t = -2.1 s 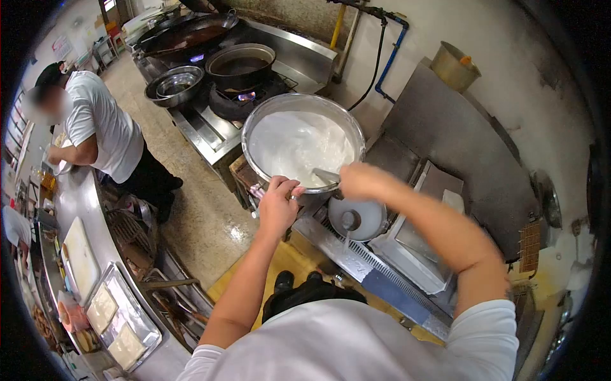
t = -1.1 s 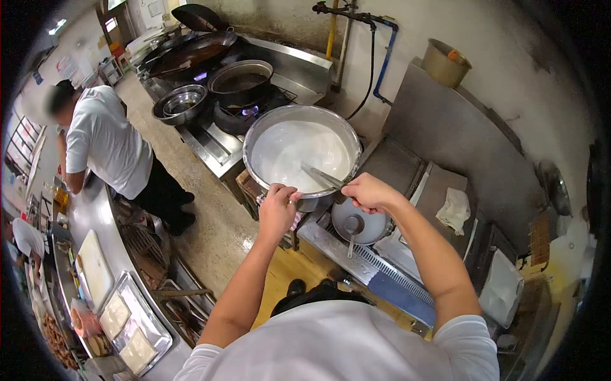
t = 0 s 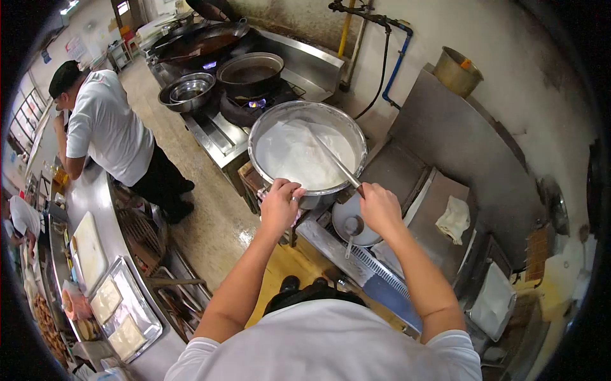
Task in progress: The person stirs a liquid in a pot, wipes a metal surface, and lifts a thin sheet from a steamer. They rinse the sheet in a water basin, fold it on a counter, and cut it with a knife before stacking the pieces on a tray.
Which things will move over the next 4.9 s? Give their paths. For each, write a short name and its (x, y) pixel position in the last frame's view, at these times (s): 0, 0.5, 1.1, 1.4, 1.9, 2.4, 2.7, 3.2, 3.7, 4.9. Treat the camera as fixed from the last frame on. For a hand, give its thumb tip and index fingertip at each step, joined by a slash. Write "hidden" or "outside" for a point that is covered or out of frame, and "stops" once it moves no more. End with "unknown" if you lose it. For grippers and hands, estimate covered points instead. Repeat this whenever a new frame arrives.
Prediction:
long-handled metal ladle: (331, 157) (338, 184) (321, 171) (346, 168) (322, 179) (326, 160) (332, 156) (338, 172) (343, 195) (343, 195)
left hand: (303, 190)/(298, 187) (301, 190)/(297, 187) (301, 190)/(297, 186) (301, 191)/(297, 188) (302, 191)/(297, 188) (302, 191)/(298, 188) (302, 191)/(298, 187) (302, 192)/(300, 185) (354, 266)/(354, 257) (447, 305)/(446, 300)
right hand: (364, 199)/(366, 191) (402, 218)/(401, 207) (347, 195)/(348, 185) (372, 183)/(371, 180) (338, 189)/(348, 198) (355, 214)/(350, 217) (353, 230)/(359, 217) (355, 211)/(357, 197) (393, 266)/(406, 247) (477, 293)/(477, 289)

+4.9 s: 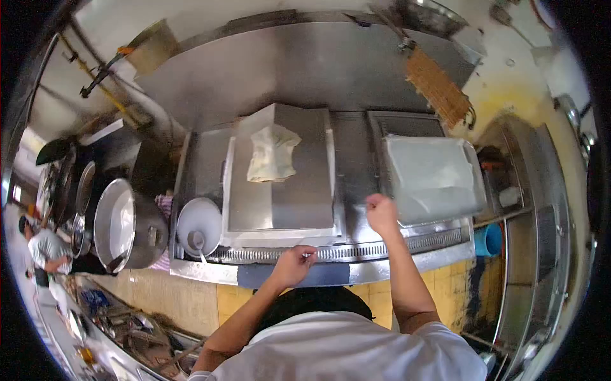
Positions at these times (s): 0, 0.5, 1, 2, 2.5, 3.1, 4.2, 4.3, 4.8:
peaked steel steamer lid: (282, 170) (279, 169) (271, 162) (135, 356) outside outside outside stops
crumpled off-white rag: (273, 153) (270, 154) (262, 151) (140, 377) outside outside stops
left hand: (315, 258)/(314, 252) (250, 275)/(249, 271) (228, 292)/(228, 287) outside outside outside outside outside outside
right hand: (369, 205)/(369, 198) (262, 149)/(272, 145) (256, 148)/(268, 140) outside outside outside outside outside outside

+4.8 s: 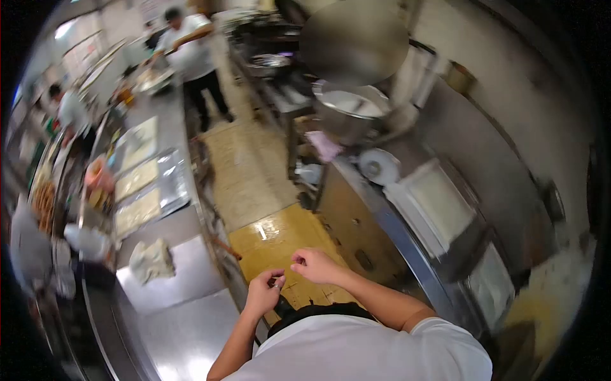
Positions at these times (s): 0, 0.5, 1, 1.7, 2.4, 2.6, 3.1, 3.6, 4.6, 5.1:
white steaming cloth with rice sheet: (432, 207) (432, 207) (432, 207) (432, 207) (432, 207) (432, 207) (432, 207) (453, 188) (428, 235) (213, 323)
left hand: (283, 279)/(281, 273) (402, 303)/(399, 296) (445, 319)/(445, 311) (442, 307)/(440, 300) (430, 231)/(429, 228) (429, 186)/(426, 184) (432, 152)/(427, 150) (437, 155)/(438, 156) (318, 248)/(319, 250) unknown
right hand: (293, 267)/(295, 261) (408, 305)/(407, 300) (447, 321)/(447, 318) (446, 310)/(446, 306) (472, 280)/(476, 280) (488, 246)/(487, 253) (476, 209)/(478, 210) (479, 212)/(480, 211) (501, 196)/(504, 197) (214, 275)/(216, 271)

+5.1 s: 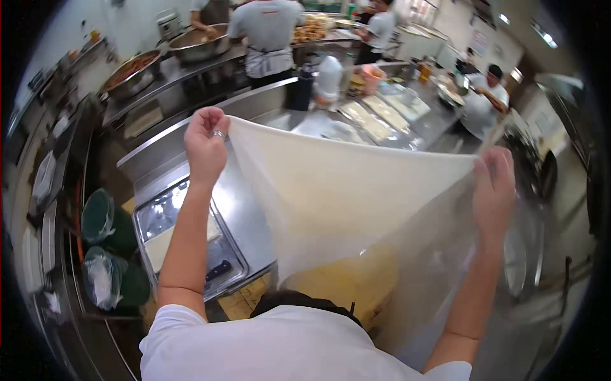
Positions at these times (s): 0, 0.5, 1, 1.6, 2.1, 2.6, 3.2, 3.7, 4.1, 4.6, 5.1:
white steaming cloth with rice sheet: (344, 195) (246, 132) (251, 134) (263, 179) (263, 189) (261, 184) (263, 188) (270, 196) (267, 196) (261, 194) (262, 191)
left hand: (225, 118)/(222, 115) (167, 97)/(158, 99) (184, 157)/(175, 158) (249, 194)/(244, 189) (232, 161)/(219, 156) (215, 163)/(206, 158) (204, 172)/(203, 168) (226, 197)/(228, 186) (225, 203)/(228, 193) (221, 197)/(221, 188) (226, 192)/(223, 184)
right hand: (481, 164)/(485, 163) (311, 63)/(314, 61) (334, 115)/(335, 115) (302, 177)/(302, 170) (252, 144)/(260, 137) (269, 137)/(272, 129) (288, 135)/(285, 133) (271, 164)/(267, 154) (252, 150)/(250, 125) (224, 162)/(222, 135) (230, 157)/(230, 147)

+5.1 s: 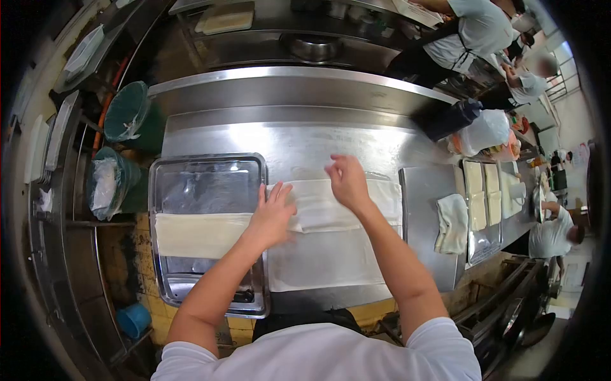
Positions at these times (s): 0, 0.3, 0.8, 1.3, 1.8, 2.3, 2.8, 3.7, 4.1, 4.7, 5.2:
white steaming cloth with rice sheet: (334, 233) (339, 234) (338, 254) (347, 269) (347, 269) (347, 269) hidden hidden hidden hidden hidden
left hand: (292, 226)/(292, 212) (295, 212)/(296, 208) (293, 308)/(295, 300) (361, 345)/(366, 332) (336, 365)/(345, 358) outside outside outside outside outside outside
right hand: (321, 176)/(329, 156) (348, 217)/(354, 195) (389, 285)/(387, 276) (377, 343)/(384, 331) outside/(359, 380) outside outside outside outside outside outside

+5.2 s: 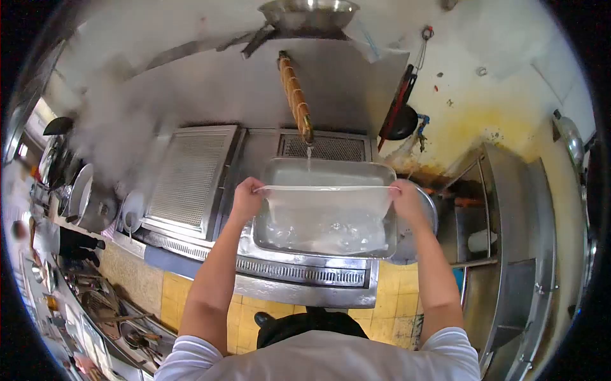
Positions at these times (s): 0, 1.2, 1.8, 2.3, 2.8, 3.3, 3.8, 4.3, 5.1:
wet white steaming cloth: (327, 217) (91, 190) (80, 203) (143, 220) (179, 220) (185, 197) (193, 189) (176, 186) (166, 181)
left hand: (266, 193)/(263, 191) (37, 167)/(43, 164) (41, 173)/(45, 169) (109, 194)/(111, 194) (142, 190)/(141, 191) (152, 156)/(152, 157) (158, 144)/(158, 143) (153, 149)/(154, 144) (153, 152)/(160, 143)
right hand: (392, 190)/(391, 188) (77, 146)/(96, 139) (66, 184)/(73, 182) (170, 219)/(173, 217) (222, 199)/(226, 200) (229, 161)/(236, 162) (241, 149)/(249, 148) (190, 154)/(202, 150) (138, 210)/(141, 213)

